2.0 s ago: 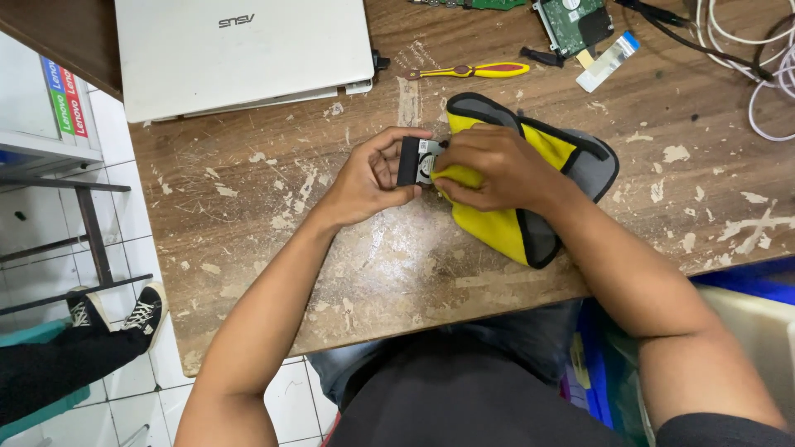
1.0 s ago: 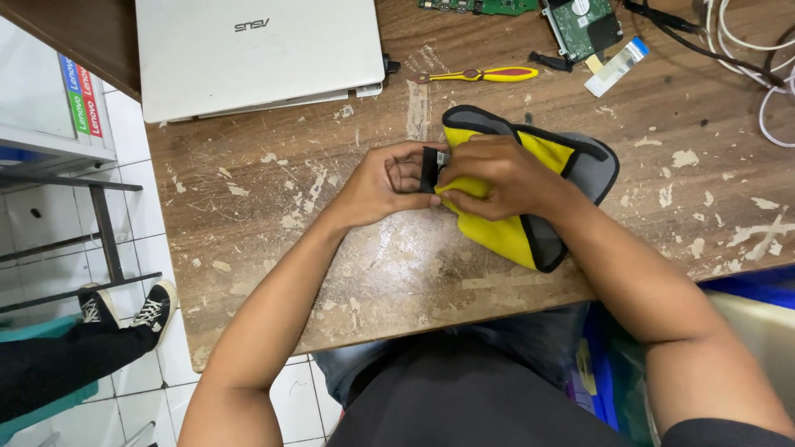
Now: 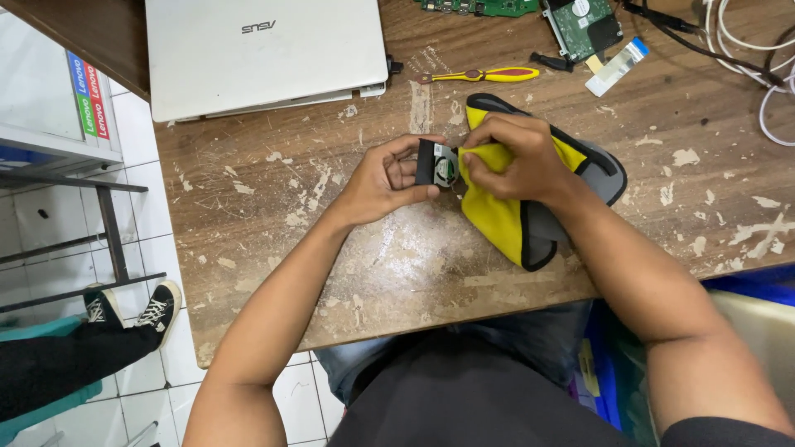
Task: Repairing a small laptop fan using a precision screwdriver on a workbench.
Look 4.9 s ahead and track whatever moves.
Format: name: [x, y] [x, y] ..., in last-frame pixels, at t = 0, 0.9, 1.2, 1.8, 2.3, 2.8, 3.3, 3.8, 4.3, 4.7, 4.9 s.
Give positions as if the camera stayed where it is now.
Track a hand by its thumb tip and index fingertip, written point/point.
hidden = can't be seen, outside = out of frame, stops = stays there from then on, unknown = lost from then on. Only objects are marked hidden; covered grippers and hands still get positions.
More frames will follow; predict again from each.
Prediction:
small black and silver laptop fan: [436, 165] [430, 167] [429, 170] [421, 166] [422, 171] [418, 165] [425, 177] [423, 173] [422, 172] stops
left hand: [440, 195]/[445, 139] [434, 177]/[440, 126] [431, 180]/[429, 147] [429, 166]/[424, 150] [430, 169]/[426, 155] [427, 165]/[419, 142] [435, 179]/[434, 163] [434, 174]/[436, 155] [434, 172]/[436, 156] [429, 166]/[432, 153] [429, 165]/[432, 152]
right hand: [457, 154]/[461, 151] [448, 157]/[445, 151] [457, 135]/[456, 131] [446, 160]/[443, 158] [446, 165]/[442, 162] [442, 170]/[440, 165] [445, 155]/[441, 149] [450, 149]/[446, 146] [444, 172]/[440, 170] [447, 153]/[444, 147] [441, 161]/[439, 159]

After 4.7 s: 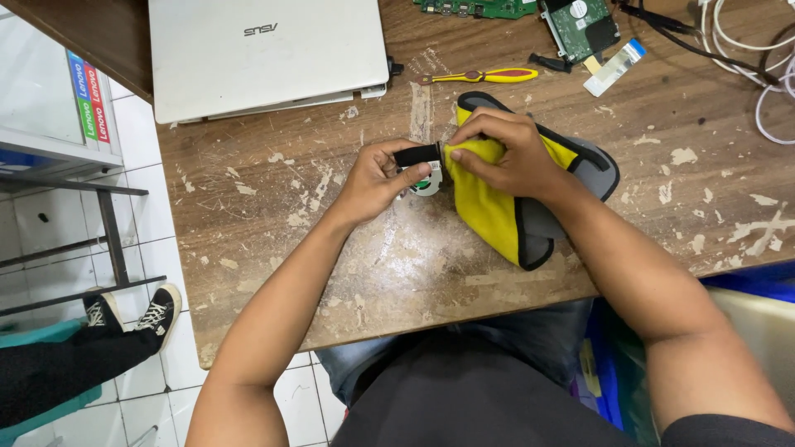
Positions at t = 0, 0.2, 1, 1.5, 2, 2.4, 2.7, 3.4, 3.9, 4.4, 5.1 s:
small black and silver laptop fan: [421, 168] [421, 168] [423, 172] [419, 163] [411, 155] [410, 155] [411, 155] [416, 162] stops
yellow and grey cloth: [529, 180] [529, 181] [531, 182] [532, 182] [531, 181] [531, 182] [532, 182] [532, 182] [529, 183] [560, 171] [560, 171]
left hand: [431, 166]/[434, 153] [431, 165]/[434, 153] [437, 172]/[437, 156] [429, 163]/[428, 148] [424, 150]/[421, 138] [424, 150]/[421, 138] [426, 150]/[422, 138] [430, 159]/[427, 145] stops
right hand: [449, 152]/[446, 147] [443, 161]/[441, 159] [445, 164]/[444, 159] [444, 182]/[443, 176] [451, 163]/[436, 156] [451, 164]/[434, 152] [451, 165]/[435, 155] [451, 170]/[444, 170] [445, 170]/[444, 171] [442, 169]/[446, 166] [454, 146]/[452, 158]

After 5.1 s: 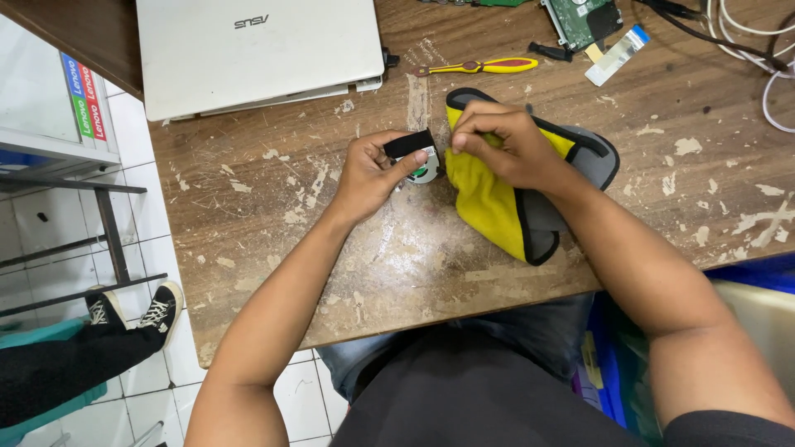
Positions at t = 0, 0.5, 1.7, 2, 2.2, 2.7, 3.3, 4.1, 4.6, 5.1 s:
small black and silver laptop fan: [414, 155] [415, 157] [407, 157] [403, 156] [404, 162] [405, 167] [403, 169] [402, 166] stops
yellow and red toothbrush: [481, 66] [481, 66] [481, 105] [469, 122] [459, 138] [464, 146] [455, 154] [442, 164] [447, 155] [448, 152]
left hand: [427, 152]/[424, 138] [429, 154]/[428, 139] [419, 154]/[419, 143] [417, 150]/[412, 119] [418, 155]/[420, 131] [418, 149]/[427, 144] [409, 149]/[425, 144] [406, 143]/[421, 137] stops
right hand: [450, 139]/[449, 152] [446, 153]/[450, 155] [477, 117]/[473, 111] [460, 138]/[449, 127] [475, 133]/[451, 139] [451, 160]/[454, 152] [437, 165]/[448, 161] [425, 175]/[437, 172] [429, 165]/[442, 161] [429, 160]/[440, 160]

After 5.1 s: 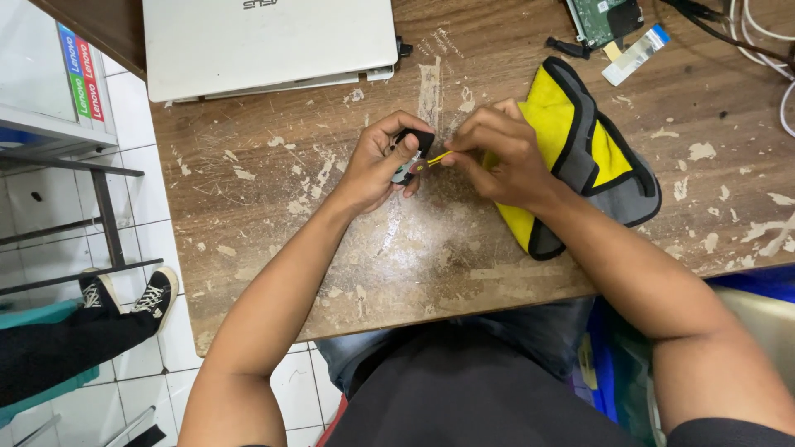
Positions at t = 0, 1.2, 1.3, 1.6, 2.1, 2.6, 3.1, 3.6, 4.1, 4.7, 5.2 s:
yellow and red toothbrush: [462, 147] [465, 141] [461, 146] [466, 141] [467, 140] [465, 142] [462, 147] [462, 148] [470, 139] [471, 138] [474, 134]
left hand: [416, 133]/[432, 129] [418, 134]/[433, 129] [418, 134]/[432, 129] [417, 133]/[433, 128] [418, 133]/[432, 129] [418, 133]/[431, 130] [418, 134]/[432, 131] [416, 135]/[430, 129] [418, 132]/[433, 127] [418, 132]/[430, 129] [408, 119]/[414, 112]
right hand: [441, 154]/[452, 154] [443, 151]/[453, 149] [440, 158]/[452, 157] [443, 149]/[455, 148] [443, 149]/[455, 148] [445, 155]/[455, 153] [440, 159]/[452, 157] [440, 161]/[451, 158] [447, 147]/[456, 147] [449, 145]/[461, 145] [455, 139]/[469, 139]

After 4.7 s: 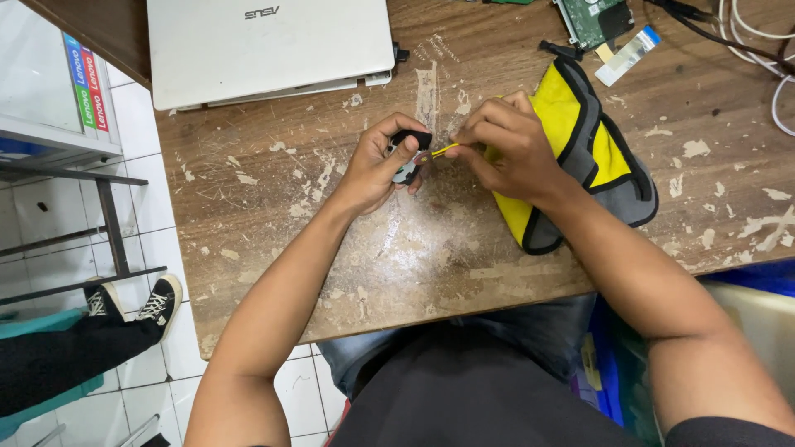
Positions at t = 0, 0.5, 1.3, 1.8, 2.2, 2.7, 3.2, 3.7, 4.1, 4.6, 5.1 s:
small black and silver laptop fan: [409, 155] [405, 145] [427, 140] [431, 140] [428, 143] [423, 139] [419, 142] [419, 143] [421, 144] stops
yellow and red toothbrush: [468, 139] [471, 136] [475, 137] [470, 140] [472, 140] [476, 133] [479, 128] stops
left hand: [417, 135]/[428, 131] [406, 122]/[412, 115] [416, 135]/[426, 128] [413, 136]/[429, 131] [420, 140]/[433, 132] [421, 139]/[422, 129] [424, 137]/[421, 128] [419, 138]/[422, 129] [411, 145]/[420, 133] [409, 150]/[424, 131] [404, 154]/[423, 130]
right hand: [447, 147]/[458, 146] [453, 140]/[466, 140] [453, 139]/[466, 143] [447, 142]/[461, 143] [448, 143]/[460, 142] [454, 135]/[467, 137] [461, 129]/[473, 131] stops

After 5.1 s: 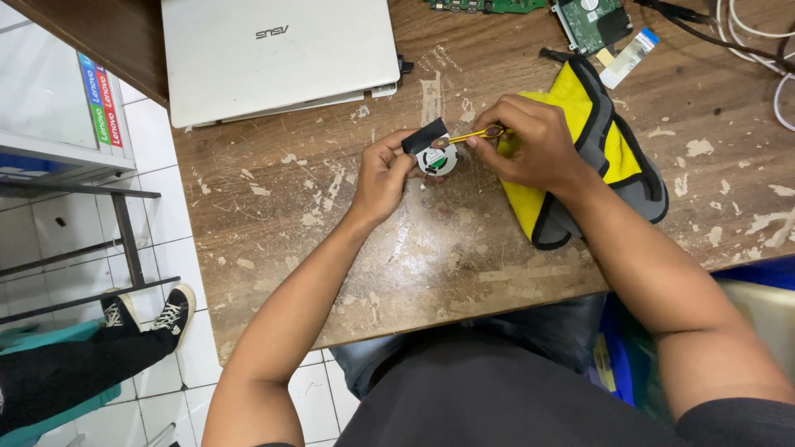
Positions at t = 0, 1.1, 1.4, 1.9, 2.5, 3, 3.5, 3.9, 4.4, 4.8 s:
small black and silver laptop fan: [431, 147] [421, 138] [421, 136] [419, 141] [429, 152] [435, 162] stops
yellow and red toothbrush: [484, 132] [481, 156] [467, 180] stops
left hand: [410, 161]/[428, 137] [417, 148]/[414, 117] [425, 148]/[404, 126] [423, 144]/[415, 135] [440, 156]/[440, 148] [452, 163]/[452, 152] stops
right hand: [468, 137]/[477, 133] [460, 171]/[469, 165] [449, 197]/[457, 189] [450, 189]/[458, 182] [455, 155]/[459, 129] [455, 157]/[456, 153] [455, 159]/[459, 157] [455, 159]/[459, 160] [457, 159]/[462, 162] [455, 158]/[456, 158]

